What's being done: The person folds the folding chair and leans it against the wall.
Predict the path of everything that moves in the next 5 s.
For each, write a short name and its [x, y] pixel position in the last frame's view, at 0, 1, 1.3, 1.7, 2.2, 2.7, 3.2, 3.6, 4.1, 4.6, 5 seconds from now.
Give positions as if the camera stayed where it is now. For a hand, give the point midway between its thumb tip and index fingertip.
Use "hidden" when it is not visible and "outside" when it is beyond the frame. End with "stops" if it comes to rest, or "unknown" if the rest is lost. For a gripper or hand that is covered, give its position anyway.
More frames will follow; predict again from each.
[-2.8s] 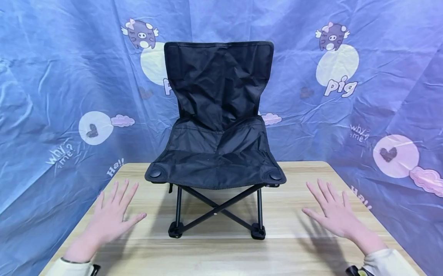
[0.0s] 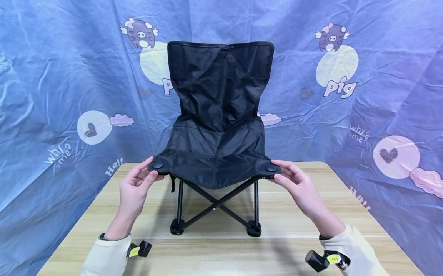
left hand: [157, 165] [168, 154] [171, 151] [174, 147] [181, 142] [186, 137] [198, 133] [204, 132] [208, 131] [188, 141] [180, 173]
right hand: [278, 170] [273, 158] [272, 154] [270, 150] [267, 145] [262, 141] [256, 136] [252, 134] [249, 133] [264, 145] [265, 183]

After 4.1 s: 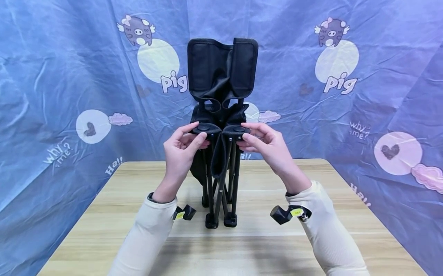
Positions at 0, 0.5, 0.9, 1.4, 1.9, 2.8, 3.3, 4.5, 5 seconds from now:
black folding chair: [221, 131] [219, 131] [219, 131] [219, 131] [219, 131] [218, 130] [218, 124] [219, 114] [219, 111]
left hand: [206, 129] [185, 139] [179, 171] [192, 204] [205, 220] [210, 220] [211, 211] [213, 192] [213, 188]
right hand: [247, 131] [262, 142] [264, 180] [253, 209] [242, 218] [239, 219] [238, 211] [236, 192] [235, 187]

